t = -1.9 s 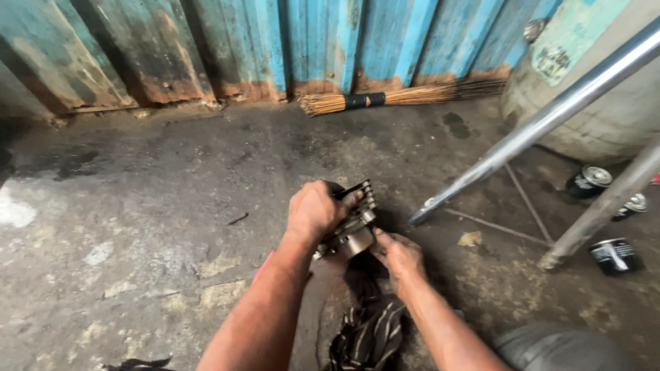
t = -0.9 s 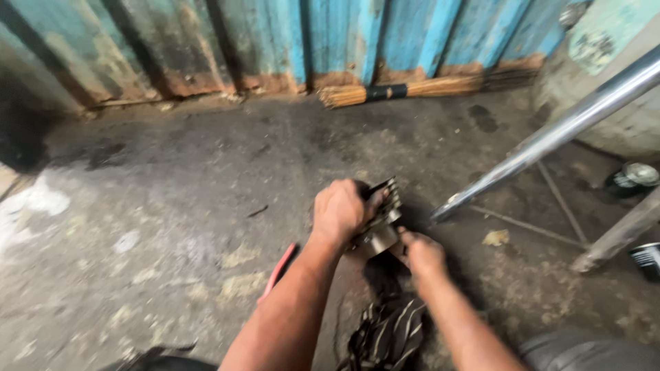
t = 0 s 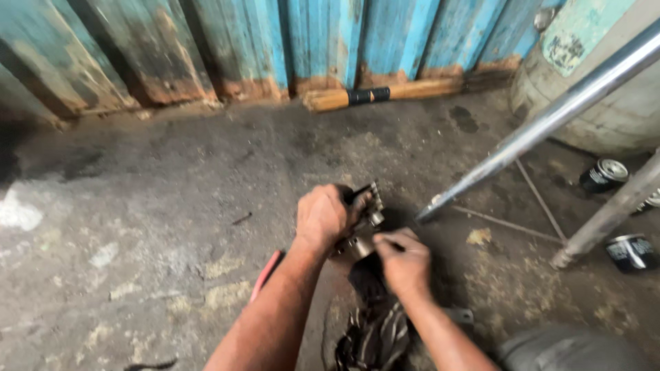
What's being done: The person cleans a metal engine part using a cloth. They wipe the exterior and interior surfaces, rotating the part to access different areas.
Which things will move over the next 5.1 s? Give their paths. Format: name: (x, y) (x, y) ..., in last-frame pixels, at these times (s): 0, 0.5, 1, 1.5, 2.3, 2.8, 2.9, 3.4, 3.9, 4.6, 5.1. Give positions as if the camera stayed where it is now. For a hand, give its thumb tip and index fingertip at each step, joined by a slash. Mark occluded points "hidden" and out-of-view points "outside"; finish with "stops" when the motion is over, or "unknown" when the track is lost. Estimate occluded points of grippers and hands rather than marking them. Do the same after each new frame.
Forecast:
finned metal engine cylinder block: (359, 218) (359, 222) (359, 220) (359, 219) (363, 209) (365, 206) (363, 208) (361, 219) (364, 191) (341, 204) (338, 193)
dark cloth with white stripes: (373, 336) (373, 336) (373, 336) (394, 304) (369, 287) (363, 289) (360, 280) (334, 299) (361, 235) (373, 238) (364, 222)
left hand: (368, 196)/(350, 200) (368, 196)/(354, 199) (367, 194)/(352, 198) (368, 192)/(351, 196) (370, 194)/(350, 200) (368, 193)/(348, 200) (367, 196)/(349, 200) (368, 193)/(353, 193) (364, 199)/(346, 202) (354, 185)/(334, 191) (349, 170)/(332, 179)
right hand: (377, 238)/(379, 238) (377, 233)/(379, 233) (407, 230)/(413, 232) (416, 270)/(404, 278) (359, 254)/(365, 249) (349, 266)/(380, 231) (360, 264)/(373, 234) (350, 296)/(352, 280) (399, 228)/(395, 229) (374, 240)/(378, 230) (374, 224)/(376, 212)

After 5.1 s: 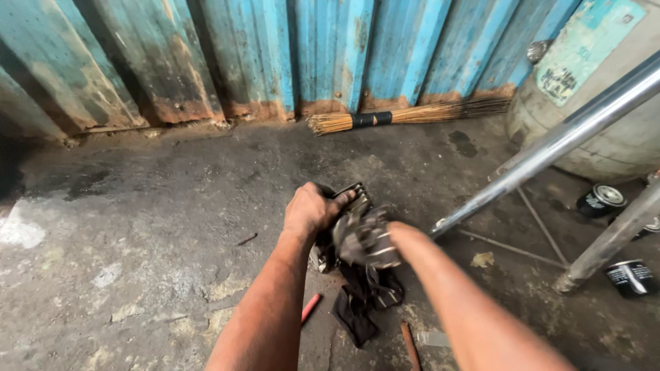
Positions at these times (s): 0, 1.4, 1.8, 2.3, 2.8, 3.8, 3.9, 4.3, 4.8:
finned metal engine cylinder block: (342, 216) (351, 231) stops
dark cloth with white stripes: (367, 245) (454, 284) stops
left hand: (354, 194)/(336, 202) (351, 203)/(341, 207) (349, 207)/(338, 208) (349, 209)/(339, 210) (350, 204)/(338, 207) (348, 200)/(338, 205) stops
right hand: (376, 247)/(378, 234) (390, 279)/(390, 276) (383, 243)/(385, 233) (361, 263)/(367, 251) (365, 247)/(368, 242) (379, 239)/(379, 236) (377, 238)/(376, 234) (385, 237)/(380, 236) (373, 240)/(371, 237)

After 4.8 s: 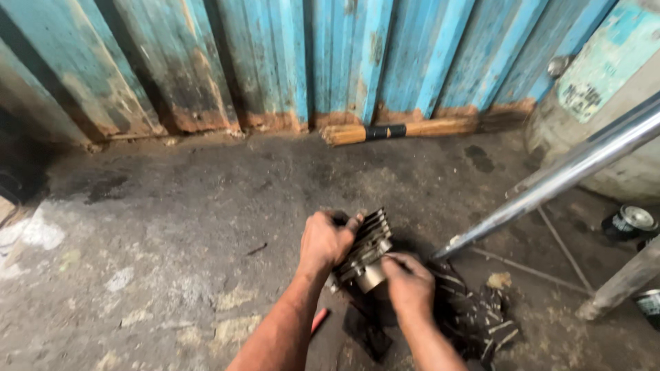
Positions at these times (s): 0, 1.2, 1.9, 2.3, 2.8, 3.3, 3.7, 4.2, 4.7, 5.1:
finned metal engine cylinder block: (362, 250) (361, 247) (352, 243) (352, 242) (355, 248) (350, 251) (340, 259) (343, 258) (350, 253) (350, 246)
left hand: (360, 216)/(346, 220) (355, 213)/(346, 217) (348, 208)/(339, 217) (349, 209)/(339, 219) (353, 211)/(343, 218) (354, 221)/(342, 227) (346, 216)/(337, 221) (346, 214)/(327, 226) (356, 205)/(334, 219) (357, 201)/(327, 210)
right hand: (386, 259)/(384, 255) (399, 253)/(394, 257) (385, 257)/(386, 259) (363, 270)/(367, 270) (390, 254)/(395, 262) (395, 251)/(370, 262) (383, 249)/(373, 256) (369, 261)/(372, 259) (370, 258)/(377, 252) (358, 287)/(362, 283)

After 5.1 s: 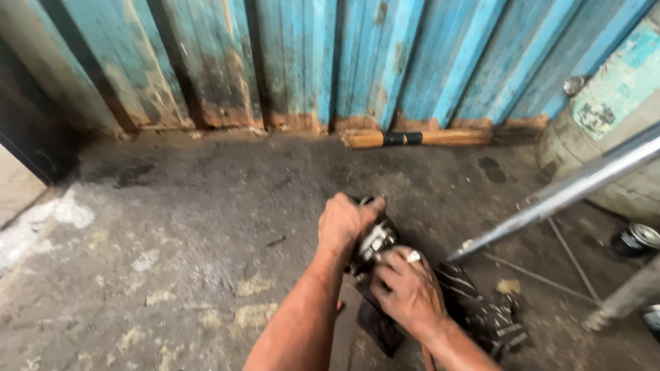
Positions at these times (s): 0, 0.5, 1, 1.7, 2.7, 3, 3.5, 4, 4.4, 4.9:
finned metal engine cylinder block: (372, 241) (371, 243) (370, 240) (369, 246) (384, 242) (384, 239) stops
left hand: (383, 199)/(351, 206) (380, 200)/(356, 212) (382, 201)/(354, 212) (380, 207)/(361, 217) (392, 230)/(371, 225) (394, 228)/(373, 220) (393, 227)/(371, 219) (392, 231)/(370, 229) (395, 228)/(375, 221) (395, 229)/(374, 220)
right hand: (378, 280)/(382, 276) (387, 255)/(390, 253) (374, 268)/(382, 264) (383, 262)/(395, 252) (400, 262)/(399, 263) (395, 260)/(398, 259) (383, 275)/(391, 274) (375, 308)/(397, 265) (358, 326)/(392, 261) (365, 319)/(396, 268)

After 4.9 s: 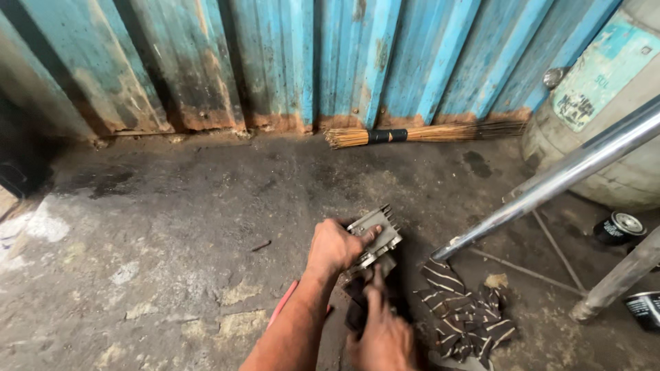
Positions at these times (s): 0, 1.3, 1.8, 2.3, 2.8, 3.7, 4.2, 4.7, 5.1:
finned metal engine cylinder block: (373, 238) (369, 243) (353, 223) (346, 215) (321, 220) (330, 232) (354, 219) (297, 196) (280, 192)
dark cloth with white stripes: (464, 313) (464, 313) (464, 313) (453, 304) (477, 322) (466, 280) (468, 303) (475, 306) (469, 307)
left hand: (379, 229)/(359, 221) (374, 225)/(358, 225) (350, 194)/(342, 209) (337, 185)/(333, 200) (290, 207)/(301, 218) (309, 215)/(311, 228) (349, 184)/(342, 201) (257, 169)/(265, 179) (229, 152)/(244, 165)
right hand: (354, 323)/(383, 269) (408, 286)/(405, 276) (426, 277)/(424, 263) (461, 272)/(457, 262) (487, 272)/(491, 255) (413, 351)/(426, 334) (485, 320)/(474, 301) (479, 283)/(479, 270) (472, 320)/(465, 283)

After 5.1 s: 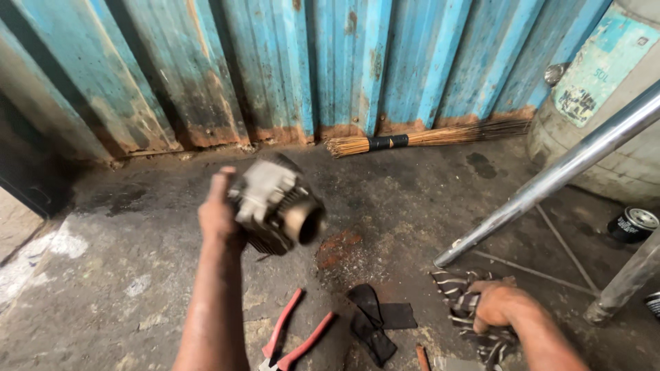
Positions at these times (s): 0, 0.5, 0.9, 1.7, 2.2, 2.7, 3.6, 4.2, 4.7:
finned metal engine cylinder block: (276, 205) (347, 247) (347, 256) (353, 254) stops
dark cloth with white stripes: (474, 314) (537, 273) (488, 307) (403, 306) (384, 320) (363, 326) (368, 330) (372, 341) (368, 325)
left hand: (225, 169)/(241, 181) (332, 202)/(328, 228) (329, 214)/(330, 235) (335, 222)/(328, 244) (331, 220)/(319, 243) (338, 223)/(326, 245) stops
right hand: (479, 327)/(471, 290) (565, 273)/(569, 248) (476, 260)/(491, 252) (373, 273)/(382, 272) (356, 296)/(379, 284) (382, 275)/(350, 289) (378, 268)/(359, 274) (349, 298)/(372, 291) (378, 271)/(357, 283)

